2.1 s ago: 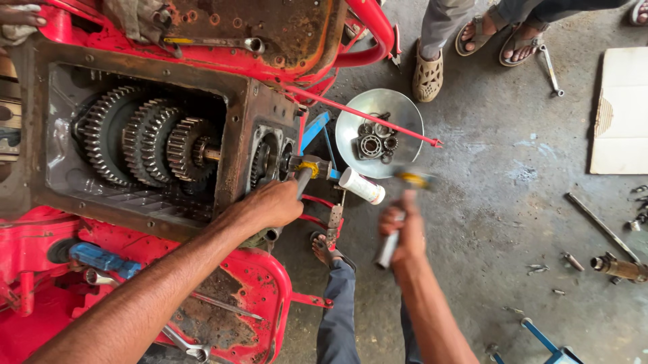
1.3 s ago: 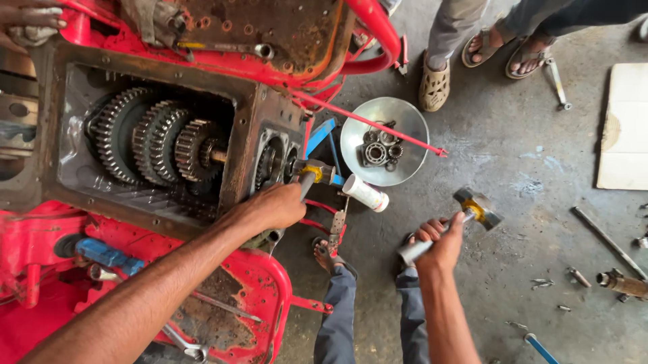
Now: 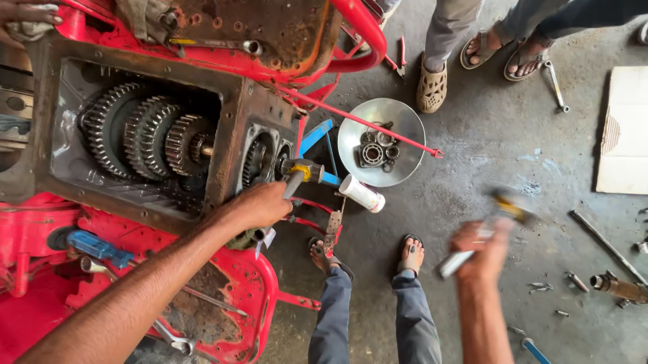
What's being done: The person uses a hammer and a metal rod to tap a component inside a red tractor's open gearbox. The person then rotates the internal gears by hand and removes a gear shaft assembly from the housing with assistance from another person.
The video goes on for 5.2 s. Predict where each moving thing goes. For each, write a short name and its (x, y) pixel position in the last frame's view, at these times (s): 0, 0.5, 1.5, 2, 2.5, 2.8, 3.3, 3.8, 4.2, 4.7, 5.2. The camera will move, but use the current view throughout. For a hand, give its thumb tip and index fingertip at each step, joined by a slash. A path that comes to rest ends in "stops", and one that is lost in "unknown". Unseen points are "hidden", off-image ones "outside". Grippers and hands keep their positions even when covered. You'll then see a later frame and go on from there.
small steel-handled hammer with yellow collar: (295, 181) (278, 185) (279, 181) (279, 178) (279, 180) (282, 175) stops
steel-handled hammer with blue-marked head and yellow collar: (488, 231) (412, 231) (427, 230) (461, 226) (364, 217) (430, 219) (355, 212) (436, 224) (382, 214) (362, 212) (366, 219)
olive-green rag with white tag: (246, 240) (229, 242) (230, 237) (233, 234) (230, 238) (235, 233) (236, 232) (243, 231) (240, 230) (241, 237) (246, 235)
left hand: (289, 204)/(280, 202) (269, 212)/(263, 212) (271, 201)/(261, 202) (272, 201)/(266, 200) (272, 202)/(265, 201) (274, 198)/(267, 199) (279, 196)/(269, 196) (279, 193)/(276, 190) (281, 196)/(271, 195) stops
right hand: (511, 219)/(481, 230) (420, 222)/(405, 238) (443, 219)/(411, 225) (468, 230)/(449, 237) (364, 212)/(355, 227) (437, 213)/(412, 222) (360, 203)/(345, 220) (446, 220)/(419, 226) (389, 207)/(374, 222) (369, 203)/(361, 223) (370, 213)/(363, 228)

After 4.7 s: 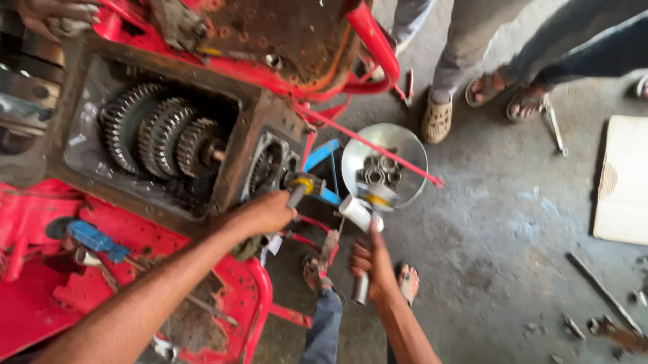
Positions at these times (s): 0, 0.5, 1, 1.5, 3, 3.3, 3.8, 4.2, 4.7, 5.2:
steel-handled hammer with blue-marked head and yellow collar: (372, 233) (374, 240) (357, 232) (446, 249) (442, 247) (354, 237) (438, 248) (414, 254) (386, 243) (393, 259)
left hand: (296, 214)/(287, 213) (297, 210)/(287, 210) (298, 218)/(288, 216) (298, 212)/(289, 211) (296, 215)/(295, 204) (296, 219)/(303, 198) (294, 218)/(292, 209) (297, 219)/(294, 212) (293, 222)/(290, 212) (294, 224)/(284, 211)
right hand: (380, 223)/(370, 244) (378, 234)/(370, 249) (364, 223)/(352, 243) (449, 240)/(424, 248) (459, 239)/(433, 249) (361, 227)/(353, 247) (436, 245)/(416, 246) (426, 247)/(411, 264) (388, 241)/(377, 259) (401, 235)/(382, 250)

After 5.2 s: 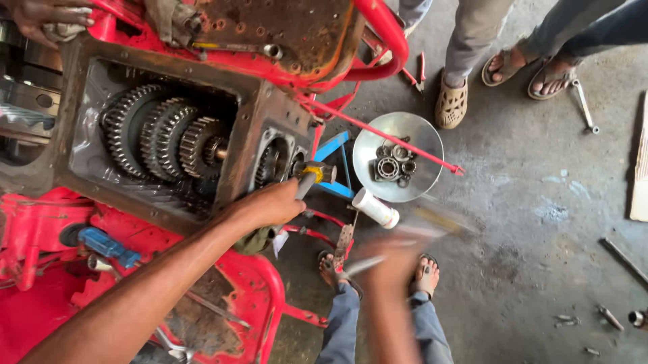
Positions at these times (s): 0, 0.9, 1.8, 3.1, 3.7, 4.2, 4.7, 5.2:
small steel-handled hammer with yellow collar: (307, 182) (302, 179) (306, 183) (149, 283) (175, 297) stops
steel-handled hammer with blue-marked head and yellow collar: (407, 241) (377, 244) (555, 261) (187, 264) (186, 264) (172, 270) stops
olive-green rag with white tag: (256, 241) (245, 240) (257, 247) (235, 349) (236, 344) (237, 340) (216, 302) (196, 242)
steel gear shaft assembly: (167, 138) (167, 138) (167, 138) (167, 138) (167, 138) (196, 132) stops
left hand: (302, 209)/(291, 197) (295, 199)/(290, 200) (305, 205)/(291, 200) (200, 302)/(161, 299) (240, 293)/(196, 290) (212, 303)/(195, 303) (197, 265)/(204, 251) (185, 195)/(193, 181)
right hand: (414, 215)/(394, 232) (369, 239)/(361, 252) (554, 250)/(525, 254) (237, 267)/(225, 241) (241, 270)/(244, 257) (279, 172)/(272, 136) (235, 137)/(230, 144) (239, 175)/(252, 114)

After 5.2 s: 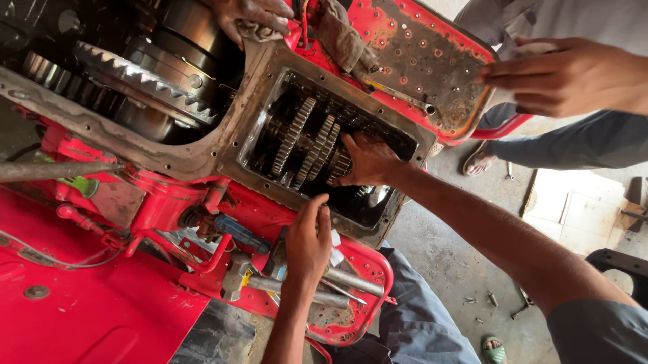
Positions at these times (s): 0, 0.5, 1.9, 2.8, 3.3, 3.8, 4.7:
olive-green rag with white tag: (333, 248) (329, 225) (290, 203) (322, 209) (283, 192) (268, 186) (311, 267)
steel gear shaft assembly: (318, 150) (320, 146) (313, 147) (310, 144) (306, 143) (300, 140) (308, 142)
left hand: (325, 207)/(325, 195) (332, 184)/(325, 177) (334, 172)/(323, 158) (336, 171)/(322, 150) (323, 164)/(314, 149) (308, 170)/(312, 164) (286, 195)/(280, 176)
right hand: (334, 187)/(344, 135) (338, 186)/(346, 136) (347, 189)/(354, 170) (347, 193)/(351, 184) (347, 191)/(353, 186) (342, 192)/(345, 177) (331, 175)/(336, 172)

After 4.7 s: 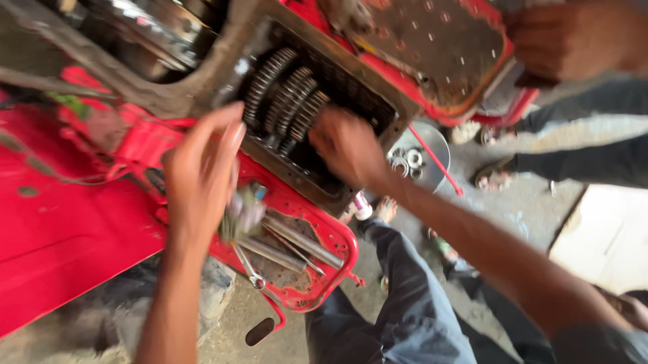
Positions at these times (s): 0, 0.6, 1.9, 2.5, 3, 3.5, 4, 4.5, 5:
small steel-handled hammer with yellow collar: (258, 248) (258, 248) (258, 248) (258, 248) (258, 248) (258, 248) (209, 249) (208, 232) (339, 334)
steel-handled hammer with blue-marked head and yellow collar: (281, 231) (281, 231) (281, 231) (281, 231) (281, 231) (281, 231) (297, 207) (406, 324) (472, 310)
olive-green rag with white tag: (241, 212) (269, 248) (251, 180) (247, 174) (241, 216) (234, 265) (285, 279) stops
steel gear shaft assembly: (288, 102) (288, 102) (293, 102) (298, 106) (305, 95) (302, 100) stops
left hand: (235, 141)/(238, 124) (247, 195)/(258, 185) (301, 149)/(298, 149) (298, 145)/(297, 142) (295, 118)/(293, 122) (173, 226)/(190, 222) (256, 200)/(240, 205) (232, 173)/(230, 174) (318, 288)/(317, 281)
right hand: (310, 141)/(318, 140) (345, 160)/(341, 146) (335, 121)/(330, 124) (341, 125)/(333, 128) (346, 112)/(345, 113) (290, 215)/(292, 198) (307, 221)/(317, 198) (396, 344)/(397, 336) (448, 314)/(450, 315)

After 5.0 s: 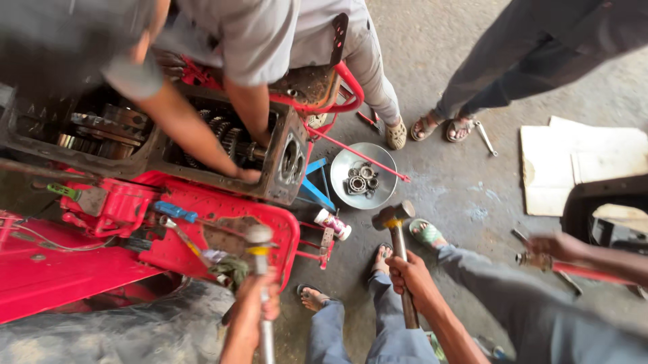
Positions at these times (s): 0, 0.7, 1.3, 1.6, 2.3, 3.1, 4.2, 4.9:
small steel-handled hammer with yellow collar: (261, 268) (312, 192) (305, 184) (306, 183) (307, 180) (304, 182) (301, 179) (336, 229)
steel-handled hammer with blue-marked head and yellow collar: (398, 246) (390, 218) (344, 208) (336, 200) (427, 210) (453, 216) (330, 202) (386, 239)
left hand: (270, 273)/(272, 272) (315, 207)/(310, 204) (302, 201)/(296, 200) (303, 198)/(297, 203) (303, 196)/(297, 198) (300, 196)/(292, 200) (300, 193)/(292, 199) (339, 241)/(337, 239)
right hand: (388, 261)/(392, 262) (382, 220)/(387, 226) (335, 206)/(342, 214) (333, 199)/(332, 213) (431, 210)/(420, 221) (459, 215)/(439, 222) (335, 202)/(324, 215) (375, 253)/(371, 256)

